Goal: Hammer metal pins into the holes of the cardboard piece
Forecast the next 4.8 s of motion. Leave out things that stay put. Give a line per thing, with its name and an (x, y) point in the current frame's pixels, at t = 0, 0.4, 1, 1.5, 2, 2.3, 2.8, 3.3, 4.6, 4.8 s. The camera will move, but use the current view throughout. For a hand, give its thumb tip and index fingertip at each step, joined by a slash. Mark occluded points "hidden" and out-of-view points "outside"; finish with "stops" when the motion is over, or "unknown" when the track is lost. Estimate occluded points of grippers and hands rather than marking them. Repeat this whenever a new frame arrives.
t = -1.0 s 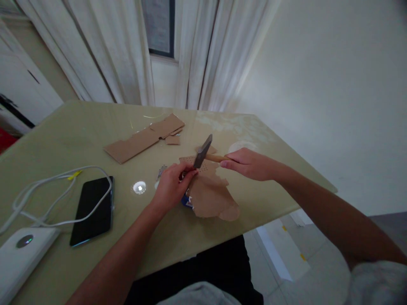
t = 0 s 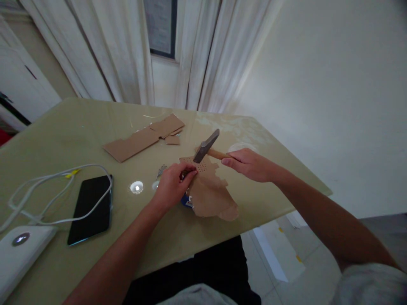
hammer with wooden handle: (215, 153) (214, 157) (211, 164) (210, 165) (211, 161) (211, 160) (245, 127) (262, 137) (259, 139) (259, 139)
left hand: (194, 171)/(195, 172) (194, 173)/(195, 172) (199, 179)/(197, 170) (198, 179)/(195, 160) (198, 179)/(196, 162) (198, 178)/(196, 162) (171, 163)/(169, 159) (167, 171)/(160, 165) (166, 170)/(165, 168) (166, 169)/(166, 169)
right hand: (218, 160)/(233, 170) (217, 163)/(233, 173) (215, 168)/(229, 177) (214, 170)/(227, 178) (214, 168)/(226, 178) (214, 166)/(230, 174) (242, 134)/(236, 148) (258, 141)/(247, 153) (255, 144)/(244, 154) (254, 144)/(244, 154)

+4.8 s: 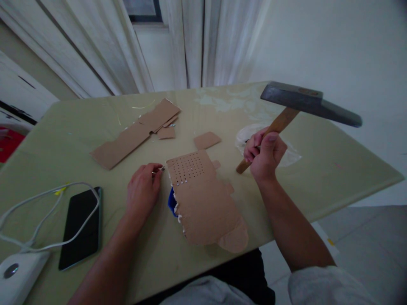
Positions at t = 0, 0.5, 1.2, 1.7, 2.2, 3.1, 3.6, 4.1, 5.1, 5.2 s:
hammer with wooden handle: (284, 119) (283, 120) (281, 119) (281, 120) (282, 118) (281, 118) (276, 119) stops
small metal pin: (160, 169) (158, 167) (156, 161) (184, 163) (191, 173) (193, 174) (191, 172) stops
left hand: (158, 172)/(161, 169) (156, 171)/(159, 167) (155, 160)/(153, 160) (180, 164)/(183, 163) (187, 175)/(188, 173) (190, 177)/(190, 175) (188, 175)/(188, 174) stops

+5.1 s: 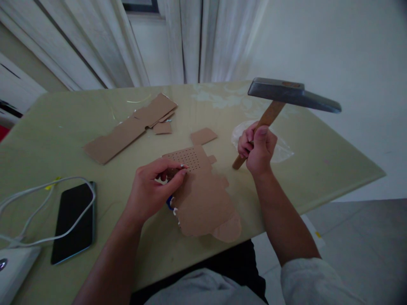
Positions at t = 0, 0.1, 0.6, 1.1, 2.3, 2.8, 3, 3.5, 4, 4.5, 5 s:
hammer with wooden handle: (272, 113) (272, 112) (272, 112) (272, 112) (272, 112) (272, 112) (272, 112) (266, 112) (257, 115) (245, 121) (212, 151)
right hand: (266, 125)/(251, 141) (265, 125)/(251, 141) (265, 124)/(251, 141) (265, 124)/(251, 141) (264, 124)/(251, 142) (265, 123)/(251, 140) (265, 123)/(251, 141) (260, 124)/(249, 141) (252, 128)/(245, 143) (242, 136)/(239, 150) (216, 161)/(242, 166)

